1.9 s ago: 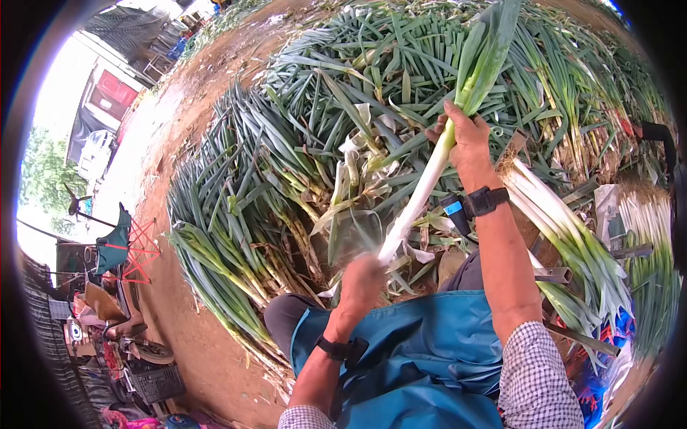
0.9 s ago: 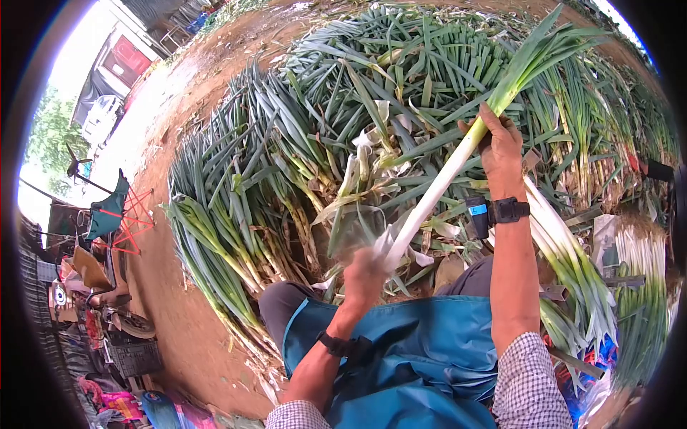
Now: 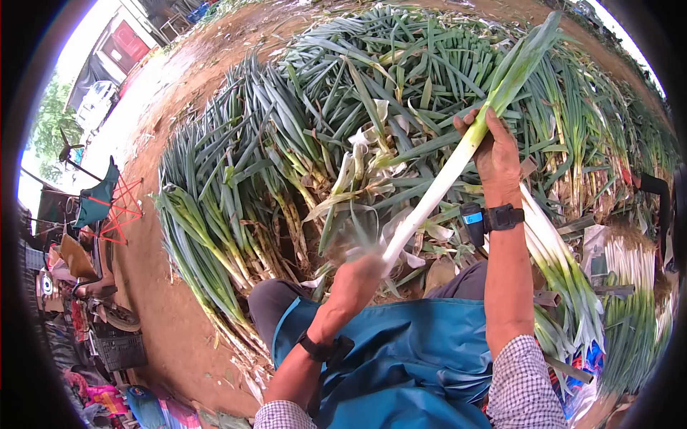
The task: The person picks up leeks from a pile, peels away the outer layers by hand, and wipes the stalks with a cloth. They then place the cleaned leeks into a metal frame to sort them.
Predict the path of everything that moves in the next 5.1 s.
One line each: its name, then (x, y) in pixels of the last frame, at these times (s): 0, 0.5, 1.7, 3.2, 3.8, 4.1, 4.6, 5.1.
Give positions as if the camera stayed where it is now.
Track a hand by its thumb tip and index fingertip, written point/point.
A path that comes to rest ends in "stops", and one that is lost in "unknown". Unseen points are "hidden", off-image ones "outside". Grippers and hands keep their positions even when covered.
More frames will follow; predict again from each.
peeled white leek: (465, 152) (461, 154) (477, 161) (525, 156) (571, 235) (600, 279) (617, 336) (586, 299)
left hand: (379, 267)/(380, 263) (385, 268)/(386, 268) (365, 269)/(375, 269) (317, 280)/(306, 261) (370, 270)/(369, 250) (397, 279)/(388, 266) (482, 322)/(470, 304) (511, 235)/(511, 235)
right hand: (491, 110)/(483, 111) (484, 110)/(477, 111) (488, 112)/(484, 113) (532, 125)/(528, 128) (662, 238)/(645, 185) unknown

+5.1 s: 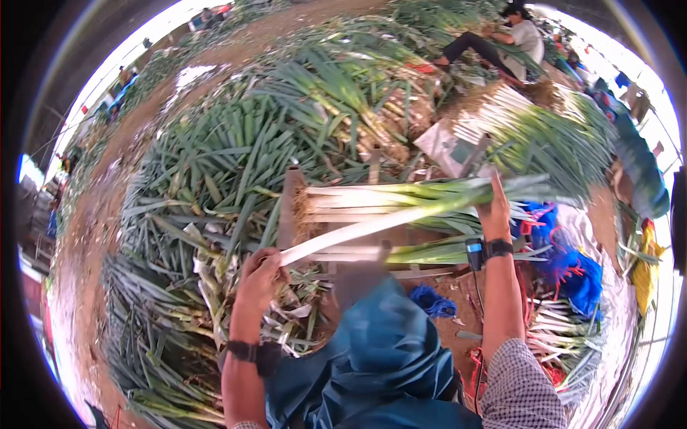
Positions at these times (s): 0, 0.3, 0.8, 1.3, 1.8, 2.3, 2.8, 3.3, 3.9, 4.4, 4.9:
peeled white leek: (408, 216) (393, 225) (396, 223) (395, 235) (404, 228) (396, 236) (402, 234) (392, 231) (394, 237) (392, 234) (387, 237)
left hand: (274, 257)/(278, 255) (285, 237)/(285, 241) (290, 225)/(289, 231) (322, 289)/(324, 289) (334, 277)/(330, 274) (334, 256)/(330, 242) (342, 243)/(335, 232) (341, 242)/(335, 231) (339, 241)/(334, 236) stops
right hand: (476, 199)/(494, 173) (459, 222)/(473, 204) (420, 232)/(418, 217) (411, 240)/(412, 229) (428, 213)/(428, 212) (418, 240)/(421, 238) (432, 219)/(432, 218) (412, 237)/(415, 226) (418, 237)/(417, 229) (422, 241)/(420, 234) (395, 236)/(399, 235)

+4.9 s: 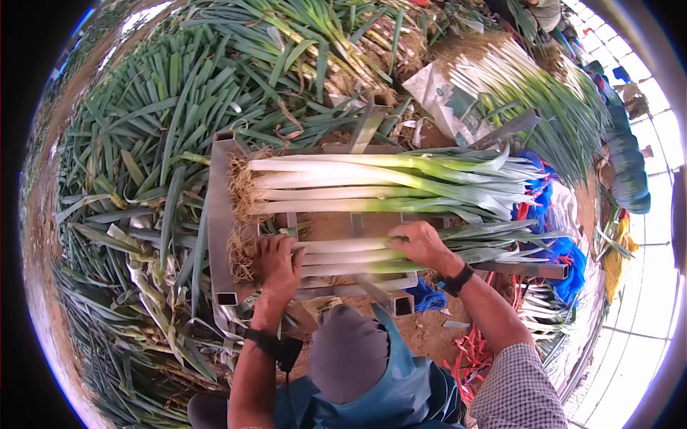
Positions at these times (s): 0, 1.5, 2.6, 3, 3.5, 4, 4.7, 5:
unpeeled leek with dirty stalk: hidden (133, 336) (133, 336) (139, 343) (140, 363) (148, 413) (123, 398) (136, 389)
left hand: (304, 251)/(294, 241) outside outside/(177, 420) outside/(176, 422) (191, 428)/(184, 424) (151, 414)/(152, 406) outside (165, 428)/(169, 416)
right hand: (393, 242)/(396, 238) (160, 393)/(149, 375) (176, 334)/(173, 324) (175, 363)/(173, 347) (181, 372)/(187, 368) outside outside (104, 406)/(96, 398)

